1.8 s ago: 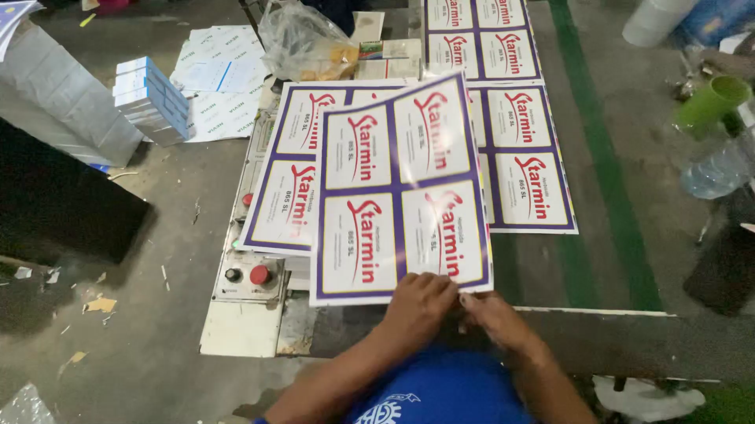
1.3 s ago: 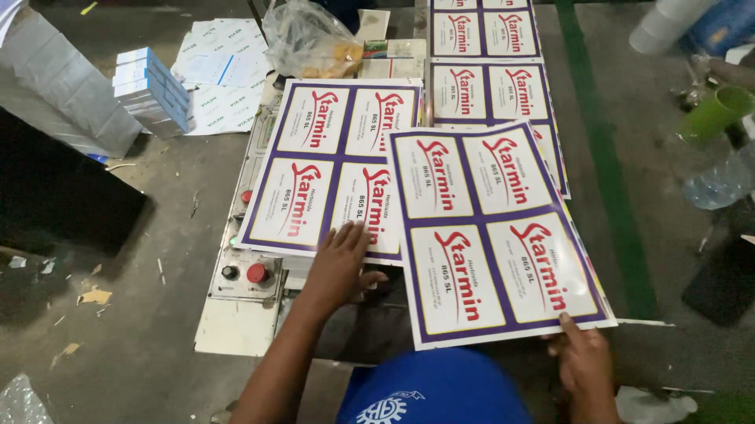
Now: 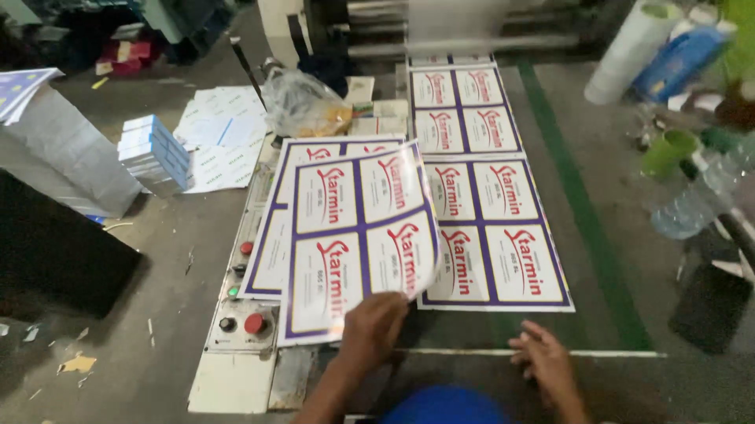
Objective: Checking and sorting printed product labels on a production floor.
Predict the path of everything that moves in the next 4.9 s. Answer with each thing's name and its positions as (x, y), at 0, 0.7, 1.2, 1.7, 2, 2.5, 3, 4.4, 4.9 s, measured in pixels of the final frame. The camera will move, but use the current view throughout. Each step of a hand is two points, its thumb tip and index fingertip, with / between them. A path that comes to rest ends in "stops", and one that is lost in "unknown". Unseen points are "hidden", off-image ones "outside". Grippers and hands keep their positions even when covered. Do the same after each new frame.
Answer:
Starmin label sheet: (360, 230) (433, 269) (496, 287) (492, 274) (494, 240) (465, 109) stops
Starmin label sheet: (283, 207) (283, 207) (314, 227) (370, 205) (372, 206) (412, 194) (419, 249) (484, 211) (484, 211)
Starmin label sheet: hidden hidden hidden hidden hidden hidden (319, 207) (344, 211) (385, 256)
left hand: (402, 312)/(401, 302) (383, 311)/(374, 285) (357, 282)/(351, 288) (357, 271)/(352, 270) (354, 268)/(349, 268) (390, 291)/(392, 281) (439, 329)/(438, 310) (341, 258)/(342, 256) (466, 356)/(462, 332)
right hand: (524, 336)/(524, 324) (536, 344)/(531, 338) (590, 370)/(588, 355) (572, 379)/(568, 374) (550, 324)/(545, 322) (517, 337)/(510, 326) (509, 333)/(501, 330) (562, 323)/(556, 319) (476, 331)/(470, 336)

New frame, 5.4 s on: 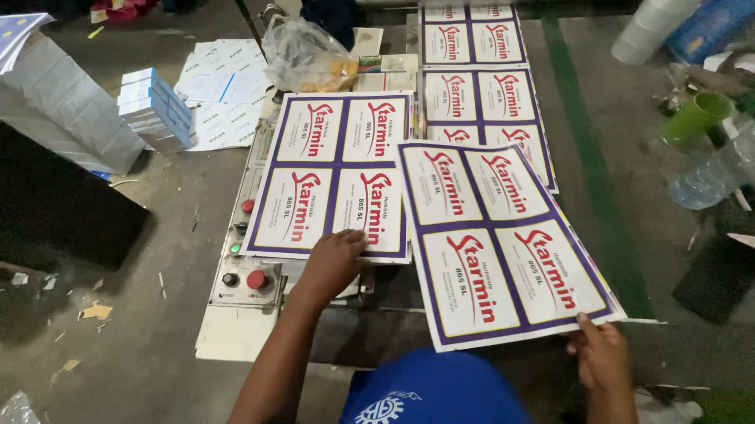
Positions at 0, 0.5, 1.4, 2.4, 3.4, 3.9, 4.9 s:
Starmin label sheet: (488, 225) (514, 249) (499, 37) (499, 37) (499, 37) (499, 37) hidden
Starmin label sheet: (336, 165) (379, 140) (401, 181) (513, 245) (527, 140) stops
Starmin label sheet: hidden (384, 192) (384, 192) (341, 166) (374, 170) (425, 198) (505, 224)
Starmin label sheet: hidden hidden hidden hidden hidden (321, 166) (350, 156)
left hand: (367, 266)/(365, 243) (349, 218)/(347, 216) (456, 286)/(453, 282) (351, 247)/(347, 248) (386, 261)/(385, 253) (453, 291)/(453, 275) (353, 214)/(350, 210)
right hand: (581, 316)/(580, 315) (596, 352)/(593, 347) (485, 296)/(474, 286) (596, 344)/(592, 348) (549, 289)/(547, 281) (499, 291)/(494, 289) (565, 334)/(561, 329)

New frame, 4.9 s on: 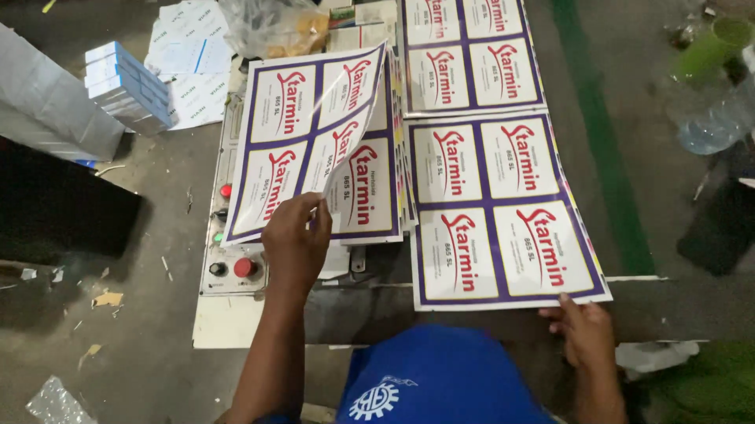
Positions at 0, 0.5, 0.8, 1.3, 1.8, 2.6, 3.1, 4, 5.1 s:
Starmin label sheet: (488, 203) (464, 155) (464, 155) (464, 155) (464, 155) (464, 155) (464, 155) hidden hidden
Starmin label sheet: (313, 138) (302, 143) (367, 179) (459, 193) (500, 216) (478, 170) outside stops
Starmin label sheet: hidden hidden (221, 189) (221, 189) (299, 159) (292, 156) (297, 212) (475, 205) (472, 146)
Starmin label sheet: hidden hidden hidden hidden hidden (157, 229) (157, 229) (157, 229) (278, 159)
left hand: (323, 203)/(319, 199) (365, 239)/(365, 233) (455, 275)/(444, 269) (371, 252)/(363, 224) (341, 219)/(336, 217) (286, 190)/(282, 194) (425, 272)/(429, 254) (363, 261)/(358, 247) (266, 192)/(265, 190)
right hand: (564, 297)/(560, 292) (553, 267)/(544, 261) (465, 270)/(455, 257) (555, 270)/(555, 263) (580, 299)/(581, 292) (557, 249)/(551, 248) (467, 268)/(458, 253) (560, 264)/(562, 250) (542, 224)/(532, 226)

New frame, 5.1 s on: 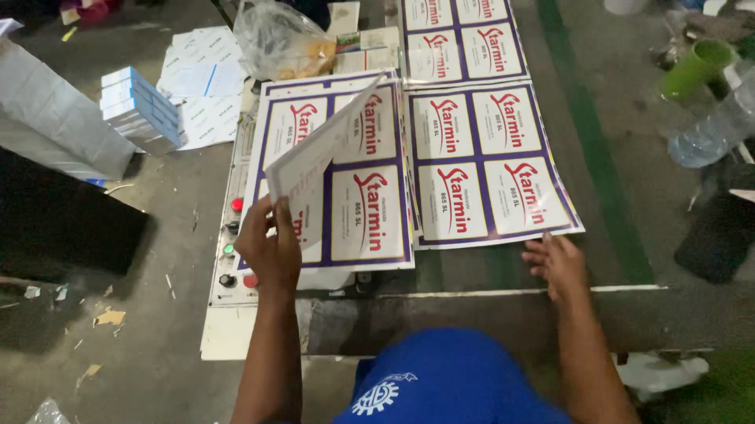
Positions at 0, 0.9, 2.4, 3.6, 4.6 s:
Starmin label sheet: (479, 159) (464, 107) (464, 107) hidden hidden
Starmin label sheet: (313, 159) (434, 203) (468, 146) (468, 146) hidden
Starmin label sheet: (348, 171) (348, 171) (319, 194) (492, 221) (469, 138)
Starmin label sheet: hidden hidden (266, 164) (326, 156) (299, 151)
left hand: (286, 200)/(285, 198) (405, 267)/(404, 250) (428, 270)/(423, 261) (339, 218)/(327, 224) (279, 183)/(274, 188)
right hand: (548, 235)/(538, 237) (542, 277)/(539, 273) (485, 272)/(478, 259) (576, 315)/(577, 307) (532, 273)/(529, 260)

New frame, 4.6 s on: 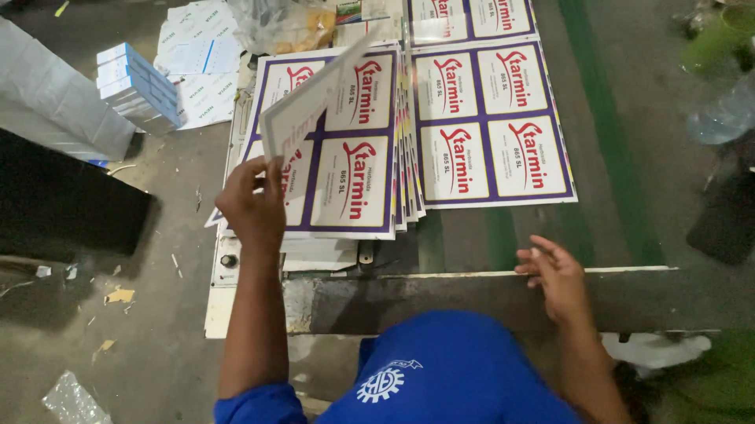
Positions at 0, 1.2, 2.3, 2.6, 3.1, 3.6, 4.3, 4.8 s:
Starmin label sheet: (295, 124) (507, 189) (453, 80) stops
Starmin label sheet: (336, 135) (318, 130) (334, 127) (354, 164) (459, 182) (471, 168) (302, 150) (302, 150)
Starmin label sheet: hidden hidden hidden (253, 146) (253, 146) (310, 126) (316, 183) (416, 177)
left hand: (276, 159)/(271, 164) (342, 218)/(341, 216) (383, 227)/(382, 218) (458, 261)/(454, 250) (369, 245)/(361, 227) (340, 208)/(337, 205) (438, 263)/(431, 257) (377, 234)/(369, 215)
right hand: (537, 252)/(535, 238) (597, 291)/(594, 283) (514, 225)/(510, 216) (463, 248)/(457, 241) (572, 256)/(567, 244) (571, 269)/(569, 265) (490, 256)/(482, 243) (545, 230)/(539, 209)

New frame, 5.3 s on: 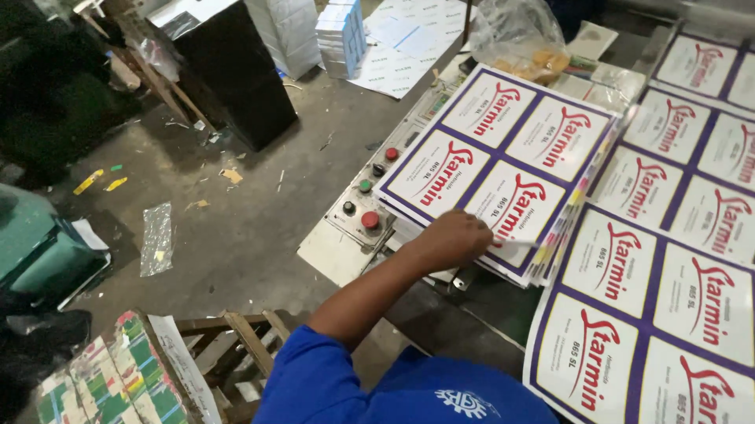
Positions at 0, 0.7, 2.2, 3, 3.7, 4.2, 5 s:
Starmin label sheet: (625, 257) (714, 274) outside outside outside hidden hidden
Starmin label sheet: (497, 154) (582, 180) (664, 308) outside stops
Starmin label sheet: hidden hidden (496, 154) (526, 145) (546, 222) (621, 292) (639, 276)
Starmin label sheet: hidden hidden hidden hidden (468, 143) (468, 143) (516, 158)
left hand: (478, 246)/(473, 243) (499, 245)/(497, 241) (477, 259)/(476, 245) (496, 237)/(501, 229) (546, 322)/(551, 307) (478, 268)/(484, 247) (481, 234)/(475, 235)

